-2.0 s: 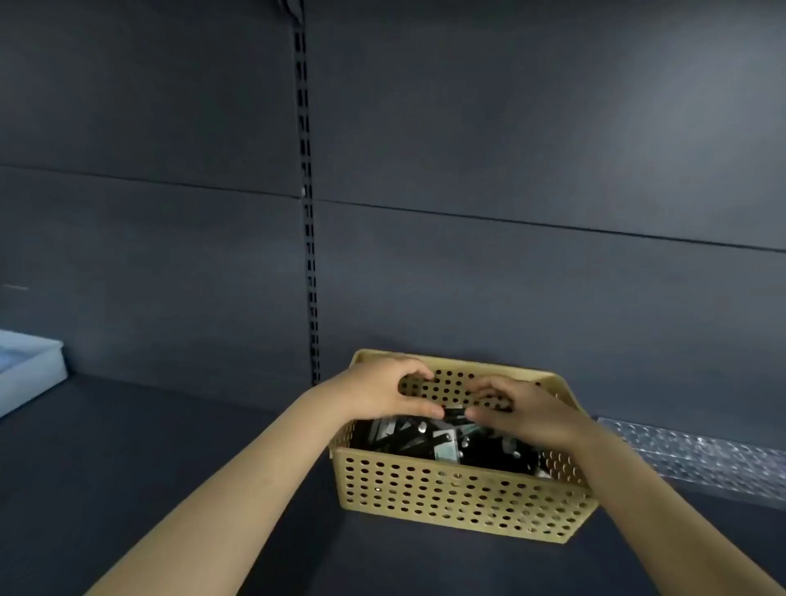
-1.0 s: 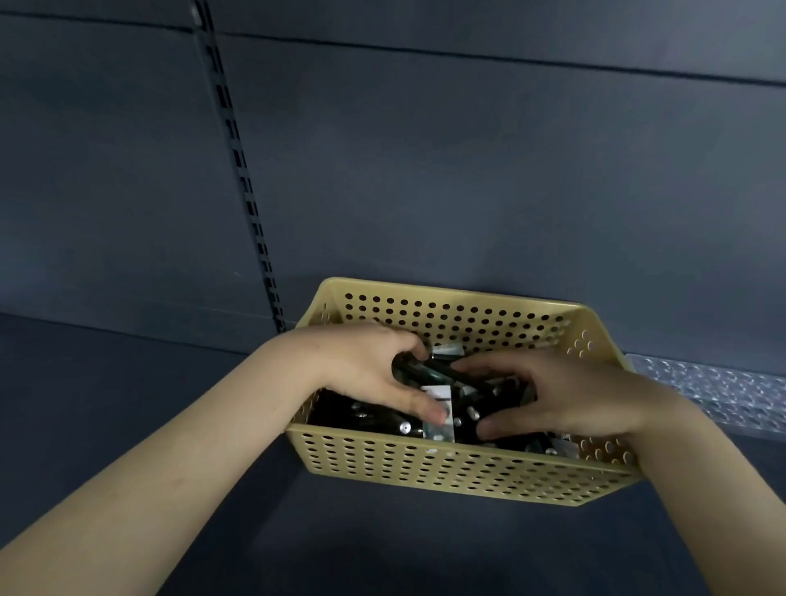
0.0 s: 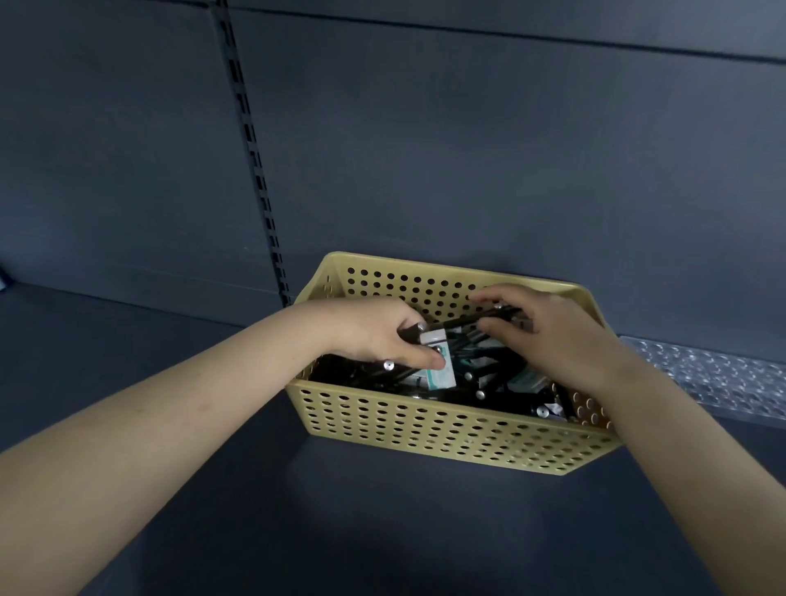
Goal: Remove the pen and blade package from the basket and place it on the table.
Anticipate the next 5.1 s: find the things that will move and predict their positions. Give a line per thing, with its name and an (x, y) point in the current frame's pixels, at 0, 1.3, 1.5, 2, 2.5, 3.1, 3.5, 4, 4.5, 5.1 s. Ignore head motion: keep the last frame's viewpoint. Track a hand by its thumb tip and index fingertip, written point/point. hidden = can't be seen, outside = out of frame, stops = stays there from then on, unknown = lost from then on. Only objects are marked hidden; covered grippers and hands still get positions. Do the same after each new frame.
bunch of black pens: (395, 356) (422, 276) (483, 286) outside outside outside outside outside outside outside
bunch of three black pens: (479, 318) (645, 243) (743, 259) outside outside outside outside stops
small white and teal package: (437, 359) (414, 187) (497, 188) outside outside outside outside outside outside outside
small white and teal package: hidden (657, 269) (754, 294) outside outside outside outside outside outside outside
left hand: (447, 359)/(421, 365) (408, 170)/(420, 193) (483, 165)/(493, 183) outside outside outside outside outside outside outside
right hand: (478, 319)/(464, 303) (699, 261)/(708, 256) outside outside outside outside outside outside outside outside

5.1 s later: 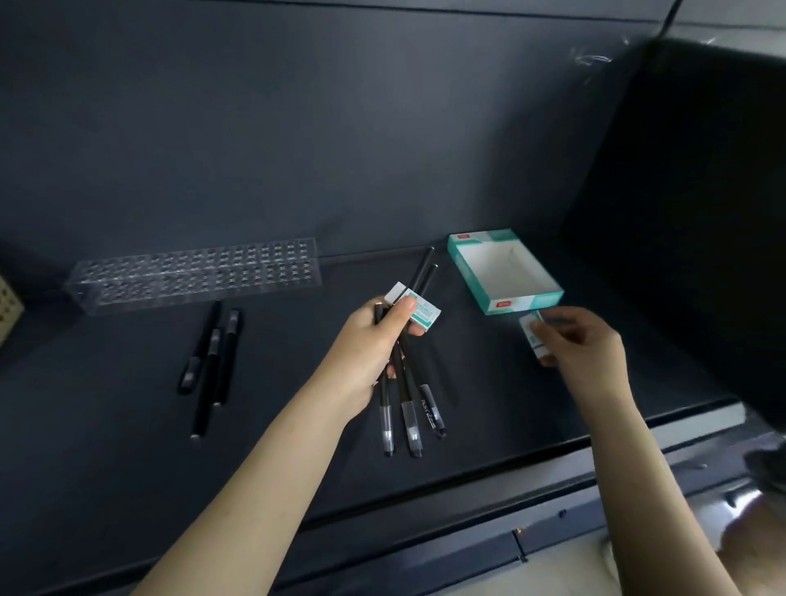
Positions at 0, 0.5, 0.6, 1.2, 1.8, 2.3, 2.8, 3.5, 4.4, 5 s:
bunch of black pens: (404, 366) (437, 386) (442, 388) (421, 380) (291, 393) (169, 411) (130, 385) (149, 363) (181, 365) (170, 364)
small white and teal package: (413, 306) (443, 327) (447, 326) (520, 347) (515, 344) stops
left hand: (408, 295)/(419, 307) (440, 316)/(450, 330) (446, 316)/(455, 334) (430, 321)/(441, 327) (322, 338)/(336, 346) (200, 326)/(212, 341) (150, 310)/(169, 329) (146, 278)/(163, 295) (186, 305)/(195, 291) (152, 360)/(166, 338)
right hand: (531, 322)/(540, 316) (520, 327)/(523, 326) (488, 331)/(488, 329) (533, 357)/(540, 356) (345, 310)/(354, 293) (277, 282)/(277, 276) (269, 308)/(263, 299) (167, 343)/(169, 339) (238, 360)/(246, 336) (221, 354)/(225, 334)

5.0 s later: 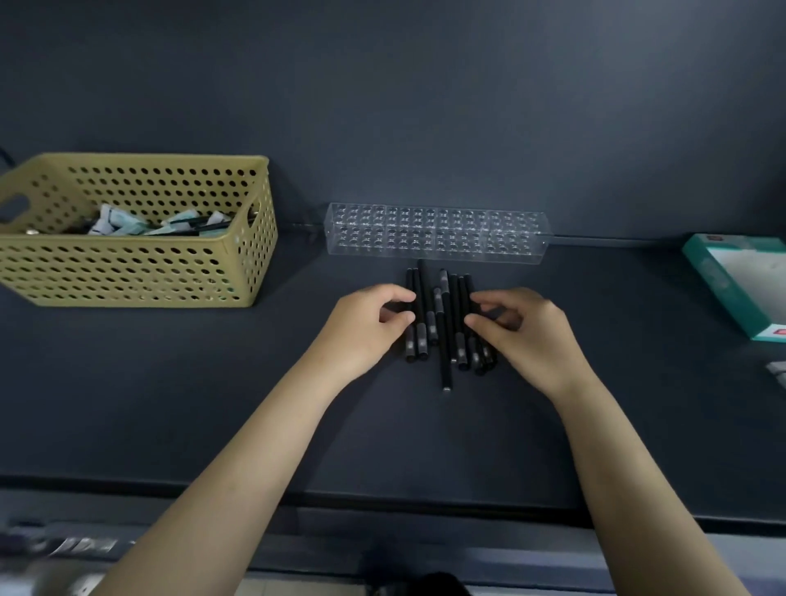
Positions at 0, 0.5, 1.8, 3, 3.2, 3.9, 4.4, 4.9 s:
handful of white and teal packages: hidden hidden (90, 224) (79, 236) (93, 247) (52, 201) (136, 157) (242, 175)
single black pen: hidden hidden hidden hidden hidden (138, 250) (178, 126) (286, 128)
left hand: (409, 309)/(417, 291) (150, 190)/(162, 167) outside outside outside outside outside/(10, 156) (89, 123)/(100, 102)
right hand: (469, 319)/(470, 299) (275, 180)/(271, 156) (46, 225)/(96, 203) (56, 268)/(81, 240) (50, 277)/(89, 243) (28, 226)/(51, 224) (98, 72)/(109, 96) (219, 64)/(223, 93)

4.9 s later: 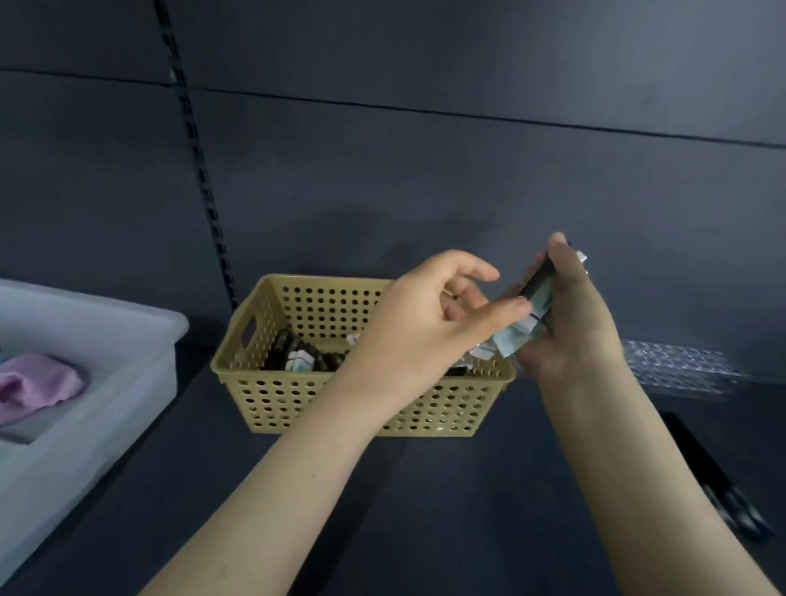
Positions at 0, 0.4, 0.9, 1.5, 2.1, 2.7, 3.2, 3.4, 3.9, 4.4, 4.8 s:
handful of white and teal packages: (526, 320) (707, 416) outside outside outside outside outside outside hidden hidden hidden
single black pen: (540, 273) (669, 350) (620, 441) (591, 425) stops
left hand: (526, 302)/(506, 276) (701, 380)/(711, 376) (673, 506)/(669, 501) (780, 502)/(762, 484) outside outside outside outside outside (555, 388)/(543, 355) (397, 347)/(388, 325)
right hand: (542, 232)/(515, 248) (740, 322)/(705, 350) outside outside outside outside outside outside outside (695, 414)/(673, 380) (512, 349)/(496, 326)

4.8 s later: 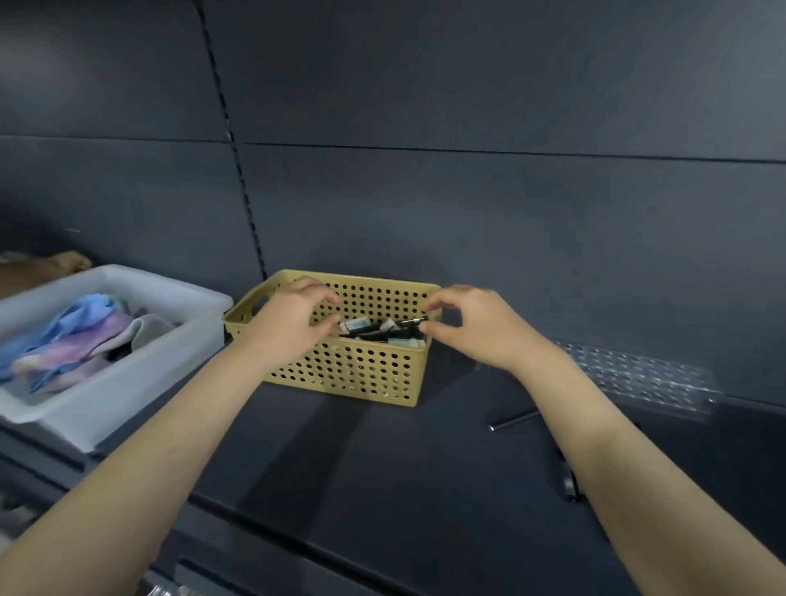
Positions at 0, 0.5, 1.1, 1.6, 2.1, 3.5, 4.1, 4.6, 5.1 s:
small bunch of black pens: hidden hidden hidden hidden (304, 347) (307, 306) (288, 265) (293, 260) (340, 256)
large bunch of black pens: hidden hidden hidden hidden (359, 335) (374, 297) (384, 257) (402, 235) (450, 269)
small white and teal package: hidden hidden hidden hidden hidden (304, 338) (307, 284) (306, 276) (356, 268)
few white and teal packages: hidden hidden hidden hidden hidden hidden hidden (392, 265) (448, 298)
left hand: (340, 317)/(340, 302) (320, 302)/(322, 297) (314, 357)/(316, 313) (314, 372)/(324, 340) (313, 360)/(314, 345) (308, 324)/(299, 336) (306, 264)/(315, 273) (309, 255)/(317, 265) (361, 240)/(369, 258)
right hand: (419, 322)/(418, 308) (352, 301)/(356, 304) (317, 343)/(357, 308) (317, 353)/(358, 312) (336, 334)/(371, 332) (343, 296)/(385, 302) (375, 240)/(375, 248) (397, 219)/(393, 220) (451, 236)/(443, 244)

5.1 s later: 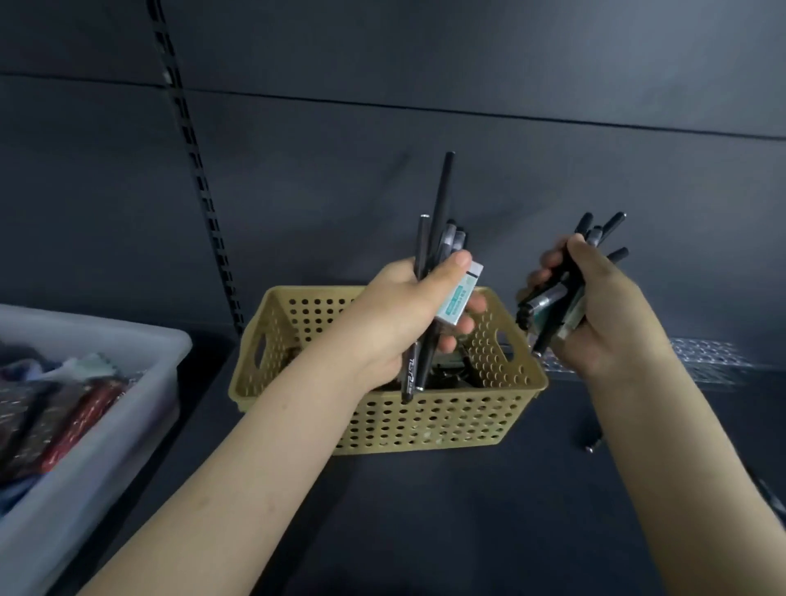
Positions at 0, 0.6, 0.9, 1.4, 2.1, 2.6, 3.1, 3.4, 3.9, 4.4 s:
small bunch of black pens: (431, 276) (698, 422) (749, 456) (677, 449) (652, 467) (683, 482) stops
large bunch of black pens: (569, 280) outside outside outside outside outside outside outside outside outside
small white and teal package: (458, 292) (735, 439) outside (785, 452) (777, 456) (784, 459) outside outside outside hidden
few white and teal packages: (570, 317) outside outside outside outside outside outside outside outside outside
left hand: (466, 252)/(474, 276) (745, 405)/(728, 433) (785, 438)/(776, 468) (690, 435)/(664, 455) (639, 441)/(621, 427) (678, 465)/(659, 438) outside outside outside outside
right hand: (562, 236)/(558, 248) (767, 411)/outside outside outside outside/(781, 440) outside outside outside outside outside

